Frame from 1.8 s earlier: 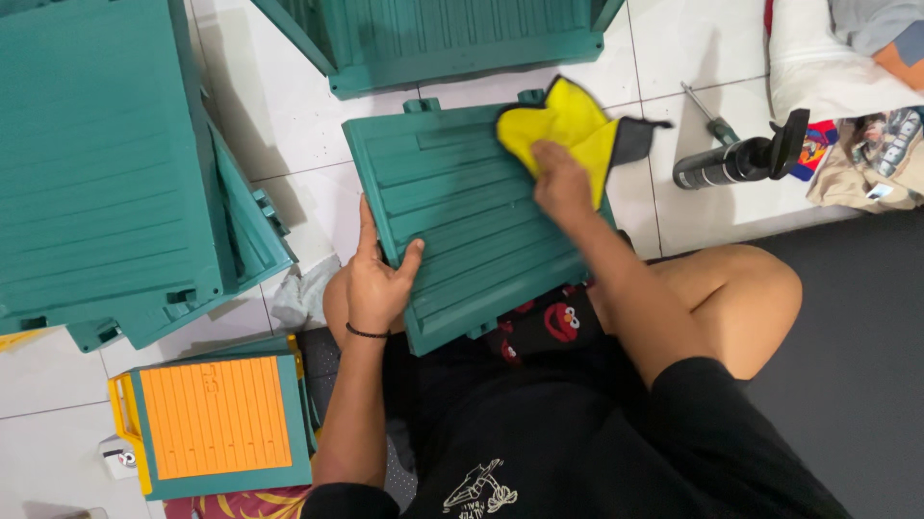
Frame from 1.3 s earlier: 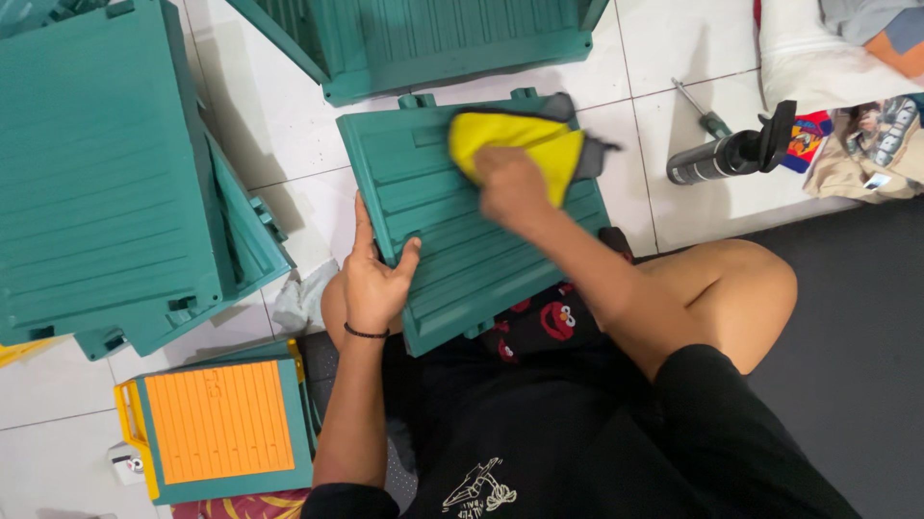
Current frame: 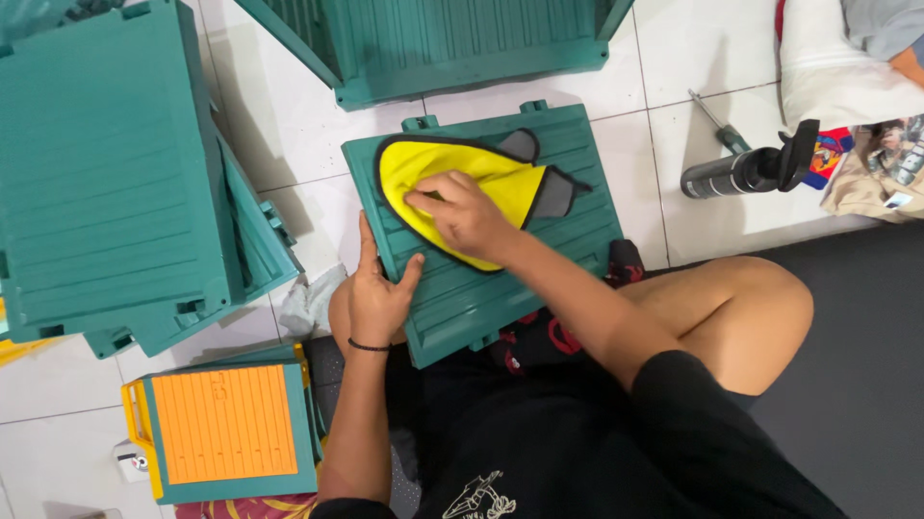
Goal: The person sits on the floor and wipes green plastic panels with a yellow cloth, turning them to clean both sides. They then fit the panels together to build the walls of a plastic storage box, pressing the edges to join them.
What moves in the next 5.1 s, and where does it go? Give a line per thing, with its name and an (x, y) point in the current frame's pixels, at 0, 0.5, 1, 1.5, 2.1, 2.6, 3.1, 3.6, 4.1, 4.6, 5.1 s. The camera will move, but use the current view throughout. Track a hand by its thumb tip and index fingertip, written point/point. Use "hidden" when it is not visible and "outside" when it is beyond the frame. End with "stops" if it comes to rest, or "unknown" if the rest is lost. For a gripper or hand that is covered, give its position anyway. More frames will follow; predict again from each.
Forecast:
yellow and gray cloth: (469, 195) (613, 174) (470, 169) (607, 144) (467, 166) (586, 137) (523, 132) (598, 120) (473, 162) (481, 176) (502, 155)
left hand: (420, 258)/(362, 210) (425, 261)/(368, 209) (428, 258)/(371, 205) (426, 269)/(368, 218) (425, 269)/(366, 220) (425, 267)/(368, 216) (424, 267)/(367, 219) (424, 267)/(366, 216) (430, 259)/(371, 211) (427, 260)/(369, 214) (430, 265)/(372, 226)
right hand: (442, 209)/(422, 198) (574, 151)/(570, 124) (459, 207)/(435, 173) (583, 160)/(576, 124) (458, 192)/(428, 155) (540, 149)/(544, 100) (501, 154)/(489, 110) (558, 137)/(562, 94) (467, 195)/(444, 163) (452, 227)/(436, 193) (447, 189)/(445, 137)

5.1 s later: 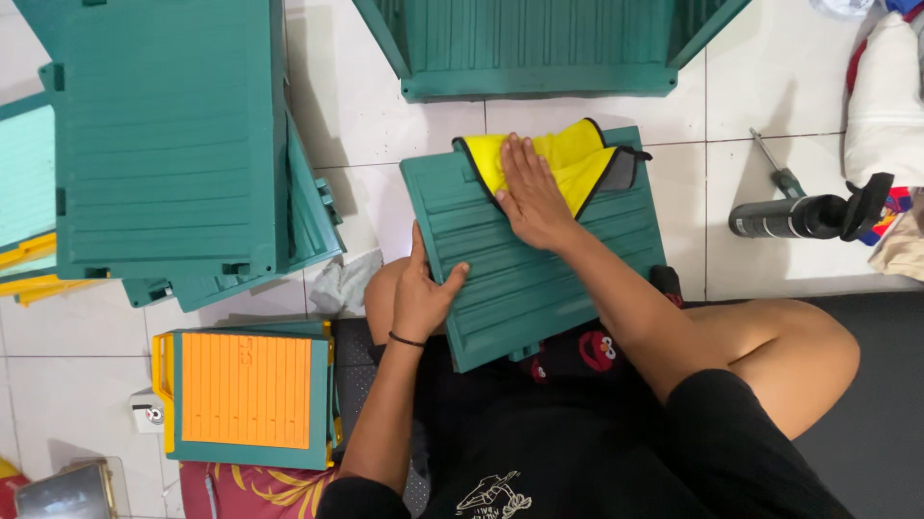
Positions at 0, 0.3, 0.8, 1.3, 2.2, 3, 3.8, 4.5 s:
green ribbed plastic panel: (534, 242) (535, 239) (536, 238) (527, 235) (527, 231) (521, 232) (530, 233) (529, 215)
yellow and gray cloth: (552, 167) (464, 151) (637, 127) (544, 249) (611, 207) (647, 199) (557, 230) (652, 190)
left hand: (465, 265)/(414, 218) (473, 262)/(427, 210) (470, 257)/(420, 204) (461, 253)/(417, 196) (459, 256)/(410, 201) (458, 252)/(411, 196) (432, 238)/(417, 208) (466, 238)/(449, 205)
right hand: (492, 193)/(498, 142) (438, 210)/(425, 159) (598, 148)/(626, 108) (510, 272)/(508, 243) (585, 173)/(617, 142) (622, 161)/(644, 136) (522, 224)/(541, 173) (701, 163)/(682, 148)

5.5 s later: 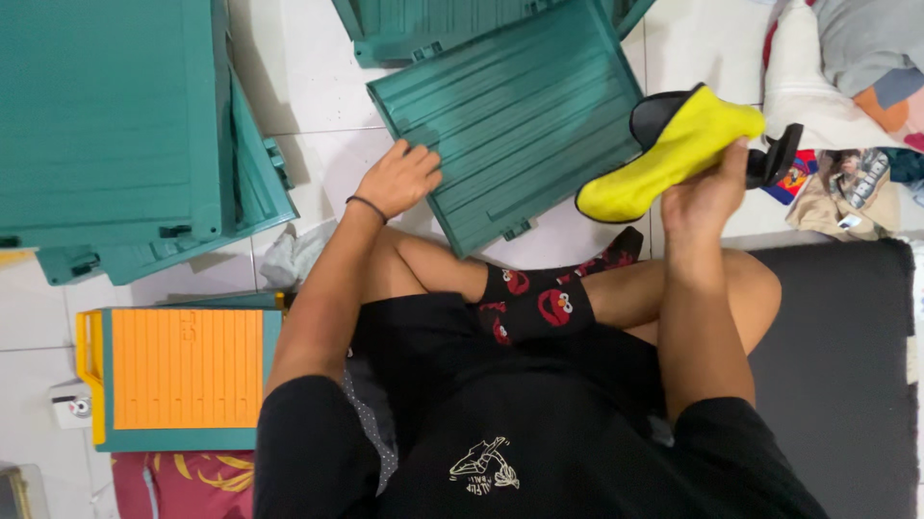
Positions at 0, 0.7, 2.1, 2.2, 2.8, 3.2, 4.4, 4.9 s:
green ribbed plastic panel: (513, 123) (522, 121) (508, 120) (508, 120) (508, 120) (518, 119) (513, 129) (538, 157)
yellow and gray cloth: (667, 151) (580, 161) (615, 178) (620, 178) (589, 199) (641, 146) (615, 167) (620, 195)
left hand: (427, 181)/(424, 183) (458, 240)/(450, 150) (577, 281)/(572, 243) (570, 242)/(544, 192) (585, 221)/(581, 208) (447, 243)/(423, 151) (459, 255)/(443, 164) (459, 262)/(472, 181)
right hand: (743, 140)/(723, 114) (548, 170)/(556, 162) (660, 170)/(596, 157) (677, 174)/(603, 158) (610, 222)/(630, 181) (639, 158)/(656, 136) (605, 175)/(601, 167) (618, 191)/(608, 178)

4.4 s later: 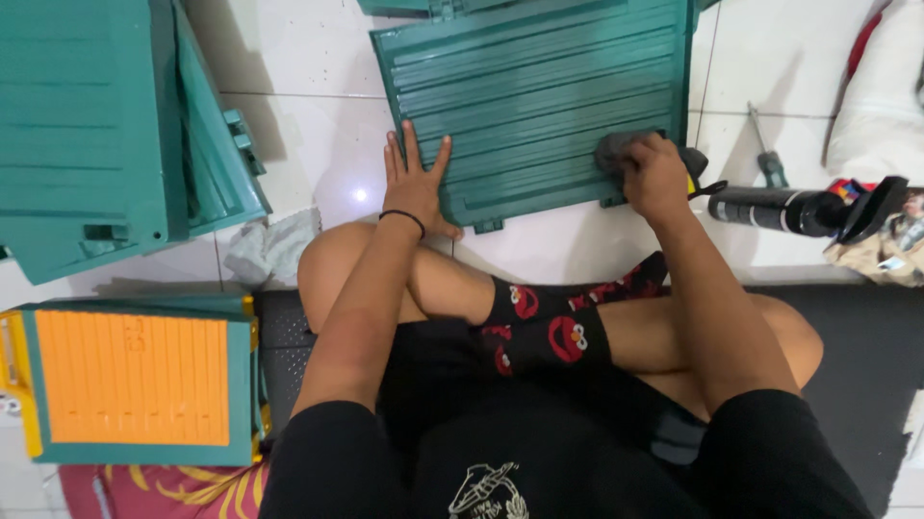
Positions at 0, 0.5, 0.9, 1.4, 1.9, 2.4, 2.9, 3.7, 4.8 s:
green ribbed plastic panel: (537, 110) (561, 144) (569, 152) (571, 154) (563, 153) (560, 138) (557, 96) stops
yellow and gray cloth: (642, 159) (642, 192) (537, 205) (627, 208) (644, 215) (643, 193) (644, 145) (625, 150) (682, 159)
left hand: (456, 241)/(447, 135) (455, 247)/(479, 156) (458, 253)/(489, 163) (462, 253)/(494, 164) (453, 253)/(484, 162) (450, 232)/(479, 139) (470, 209)/(425, 107) (465, 223)/(422, 113) (465, 224)/(425, 112)
right hand: (629, 167)/(626, 157) (641, 188)/(633, 171) (508, 210)/(502, 204) (580, 213)/(573, 208) (610, 207)/(602, 204) (605, 191)/(602, 187) (596, 140)/(593, 132) (612, 127)/(595, 123) (651, 177)/(639, 177)

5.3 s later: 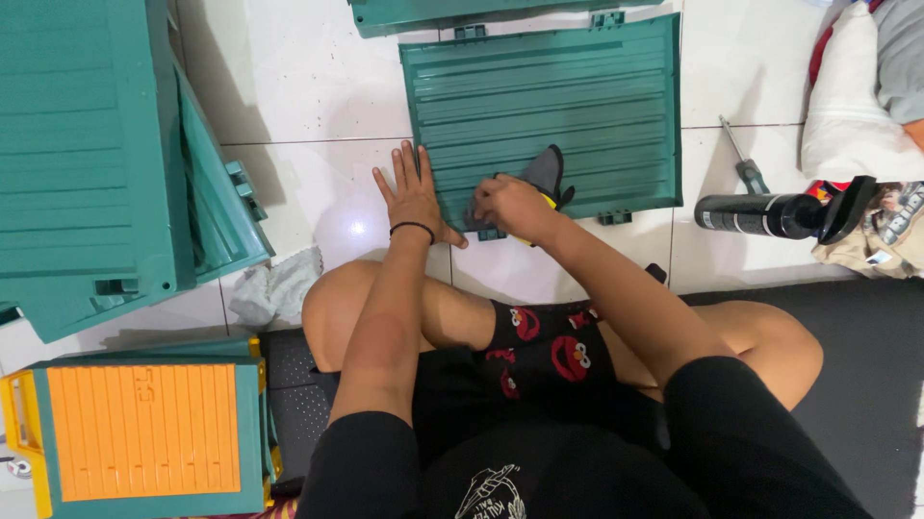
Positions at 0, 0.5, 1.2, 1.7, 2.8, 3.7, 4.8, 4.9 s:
green ribbed plastic panel: (546, 127) (543, 125) (552, 122) (557, 123) (565, 126) (559, 126) (548, 129) (548, 128)
yellow and gray cloth: (531, 190) (679, 172) (507, 184) (615, 177) (542, 188) (497, 169) (651, 188) (648, 189)
left hand: (462, 250)/(415, 145) (460, 251)/(414, 145) (462, 248)/(416, 144) (439, 246)/(430, 138) (452, 244)/(434, 143) (450, 244)/(426, 146) (459, 237)/(435, 150) (462, 238)/(437, 149)
right hand: (493, 220)/(485, 218) (659, 202)/(642, 199) (476, 230)/(463, 225) (583, 212)/(569, 210) (502, 186)/(493, 170) (461, 193)/(449, 176) (616, 175)/(644, 146) (612, 171)/(638, 141)

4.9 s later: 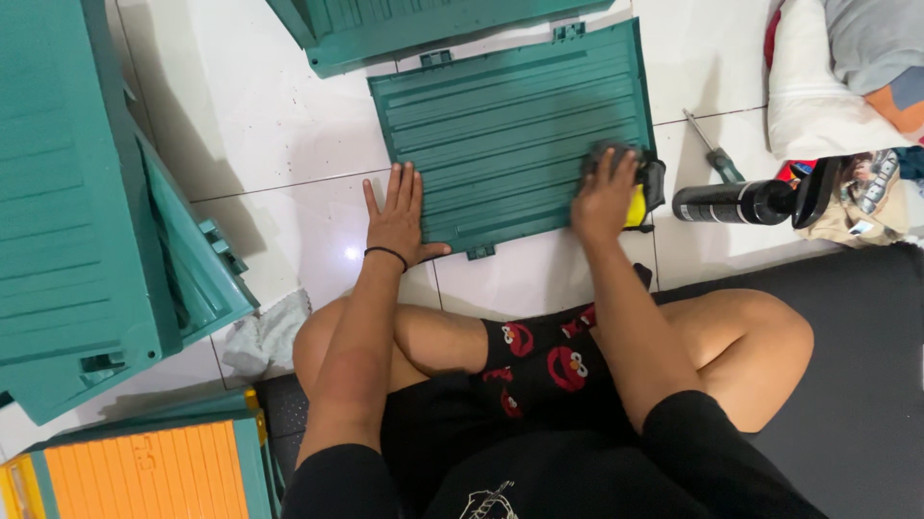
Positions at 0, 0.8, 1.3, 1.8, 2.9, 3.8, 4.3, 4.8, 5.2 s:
yellow and gray cloth: (627, 185) (629, 182) (488, 181) (546, 164) (473, 146) (460, 119) (615, 82) (484, 91) (613, 48)
right hand: (589, 172)/(610, 139) (601, 179)/(624, 145) (460, 212)/(448, 182) (497, 160)/(503, 127) (436, 171)/(431, 138) (420, 163)/(404, 131) (576, 68)/(596, 35) (443, 123)/(435, 95) (583, 56)/(587, 27)

